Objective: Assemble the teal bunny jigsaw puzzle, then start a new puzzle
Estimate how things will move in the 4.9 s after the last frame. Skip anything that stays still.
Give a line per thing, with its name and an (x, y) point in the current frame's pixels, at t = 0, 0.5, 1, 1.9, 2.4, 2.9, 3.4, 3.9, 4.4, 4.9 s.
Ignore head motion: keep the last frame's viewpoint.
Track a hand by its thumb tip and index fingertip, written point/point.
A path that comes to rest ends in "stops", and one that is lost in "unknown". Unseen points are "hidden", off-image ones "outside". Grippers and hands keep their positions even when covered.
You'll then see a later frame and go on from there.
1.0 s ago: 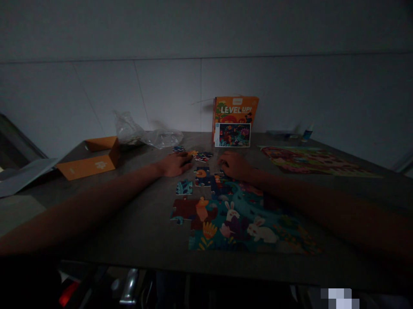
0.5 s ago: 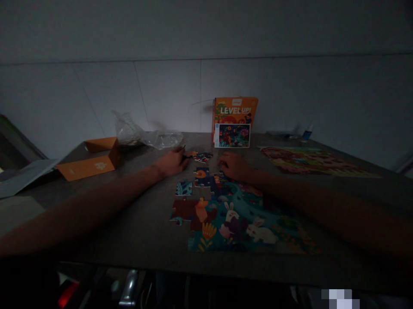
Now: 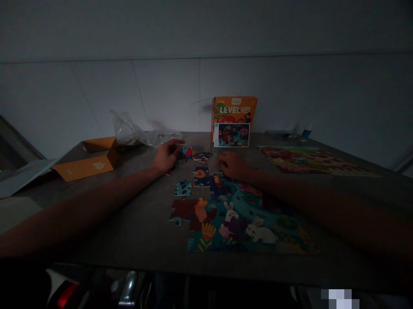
pink and teal puzzle piece: (186, 153) (183, 158) (184, 165) (186, 179) stops
orange puzzle piece: (192, 153) (192, 153) (192, 153) hidden hidden hidden (169, 178) (169, 178) (169, 178) hidden
light blue patterned puzzle piece: (178, 150) (178, 150) (178, 150) (178, 150) (178, 150) (181, 152) (185, 155) (189, 158) (190, 159) (205, 159)
left hand: (181, 149)/(184, 144) (178, 152)/(182, 148) (193, 165)/(193, 160) (186, 160)/(183, 164) (181, 160)/(184, 160) (179, 162)/(181, 158) (175, 153)/(179, 156) (182, 157)/(186, 157) (185, 161)/(189, 160) (199, 173)/(206, 169)
right hand: (223, 165)/(217, 166) (223, 165)/(217, 166) (223, 165)/(217, 167) (223, 165)/(217, 166) (223, 165)/(218, 166) (223, 165)/(218, 166) (223, 165)/(218, 166) (223, 164)/(217, 166) (223, 165)/(218, 166) (214, 165)/(207, 163)

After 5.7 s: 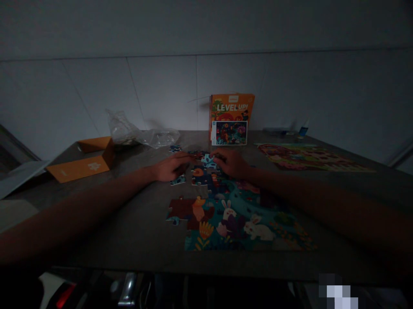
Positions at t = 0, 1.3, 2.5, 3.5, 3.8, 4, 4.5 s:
dark floral puzzle piece: (200, 155) (200, 155) (196, 145) hidden hidden hidden hidden
blue puzzle piece: hidden hidden hidden (198, 160) (205, 168) (200, 158) (207, 166)
left hand: (185, 169)/(199, 166) (189, 157)/(192, 158) (183, 159)/(183, 153) (194, 164)/(202, 159) (199, 157)/(200, 163) (196, 156)/(195, 156) (205, 166)/(208, 165)
right hand: (214, 160)/(210, 159) (210, 166)/(205, 162) (203, 151)/(202, 150) (210, 170)/(197, 172) (213, 165)/(199, 161) (214, 166)/(197, 159) (215, 169)/(203, 154)

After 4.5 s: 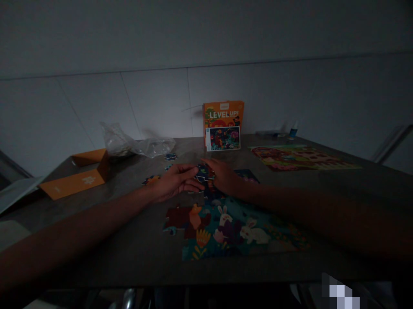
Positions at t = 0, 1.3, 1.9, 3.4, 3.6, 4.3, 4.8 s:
blue puzzle piece: (202, 173) (196, 166) (196, 168) (200, 170) stops
left hand: (200, 173)/(203, 172) (196, 173)/(194, 175) (197, 175)/(194, 176) (180, 181)/(181, 178) (183, 187)/(188, 184) (187, 191)/(192, 183) (187, 192)/(195, 189)
right hand: (211, 176)/(198, 161) (204, 170)/(208, 166) (206, 170)/(207, 169) (206, 171)/(205, 170) stops

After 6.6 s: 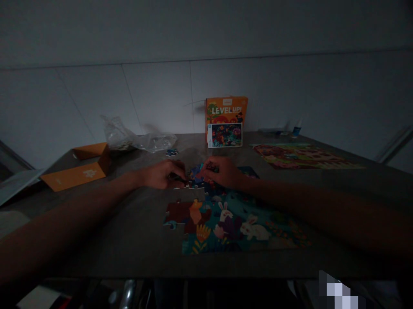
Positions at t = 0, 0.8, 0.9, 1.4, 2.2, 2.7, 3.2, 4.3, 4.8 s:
navy and orange puzzle piece: (181, 184) (179, 187) (178, 187) (181, 179) (180, 175) (176, 178) (182, 182) stops
left hand: (186, 185)/(190, 188) (184, 189)/(185, 190) (184, 191)/(184, 191) (181, 184)/(192, 185) (181, 180)/(190, 177) (180, 182)/(181, 176) (186, 187)/(191, 184) (187, 186)/(194, 188) (189, 185)/(197, 186)

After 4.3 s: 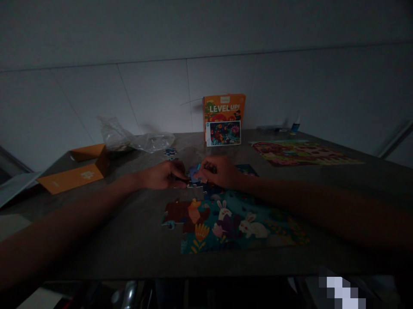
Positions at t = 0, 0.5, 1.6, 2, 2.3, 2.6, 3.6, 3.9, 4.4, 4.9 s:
blue puzzle piece: (194, 171) (195, 169) (196, 168) (196, 169) (195, 168) (195, 167) (195, 166) (194, 166) (198, 163) (199, 163)
left hand: (186, 186)/(193, 187) (188, 185)/(195, 185) (189, 186)/(196, 184) (189, 186)/(195, 184) (189, 186)/(197, 184) (189, 187)/(198, 182) (183, 183)/(183, 182) (180, 184)/(185, 179) (177, 188)/(182, 179) (179, 194)/(183, 184)
right hand: (203, 172)/(201, 172) (205, 167)/(204, 169) (204, 170)/(203, 170) (204, 171)/(202, 172) (201, 176)/(200, 176) (203, 171)/(196, 166) (200, 172)/(196, 167) (199, 179)/(196, 170) (203, 173)/(200, 168) (203, 173)/(200, 167)

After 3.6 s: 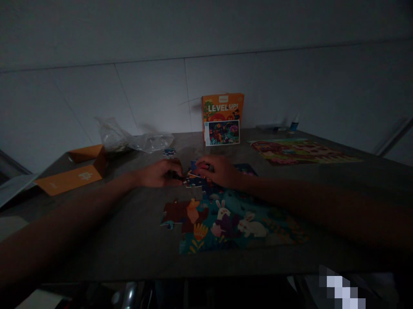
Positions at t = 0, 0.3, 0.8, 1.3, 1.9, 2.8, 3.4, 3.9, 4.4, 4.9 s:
blue puzzle piece: (194, 166) (192, 166) (197, 163) (198, 163) (197, 163) (197, 163) (191, 163) (186, 163) hidden hidden
navy and orange puzzle piece: (185, 180) (184, 180) (182, 182) (180, 185) (183, 183) (177, 183) (177, 183) (177, 183) (177, 183) hidden
dark red puzzle piece: hidden hidden hidden hidden hidden (206, 163) (205, 161) (204, 159) (196, 170) (178, 182)
left hand: (182, 183)/(182, 183) (179, 184)/(184, 179) (176, 188)/(181, 179) (178, 194)/(182, 185) (180, 188)/(186, 180) (186, 173)/(190, 156) (191, 171)/(192, 169) (182, 160)/(177, 170) (185, 163)/(187, 159) (179, 181)/(175, 184)
right hand: (199, 172)/(195, 167) (198, 179)/(195, 170) (202, 173)/(199, 168) (202, 173)/(199, 167) (203, 173)/(199, 168) (205, 170)/(198, 159) (204, 169)/(200, 169) (207, 157)/(209, 165) (199, 168)/(199, 172) (198, 171)/(203, 182)

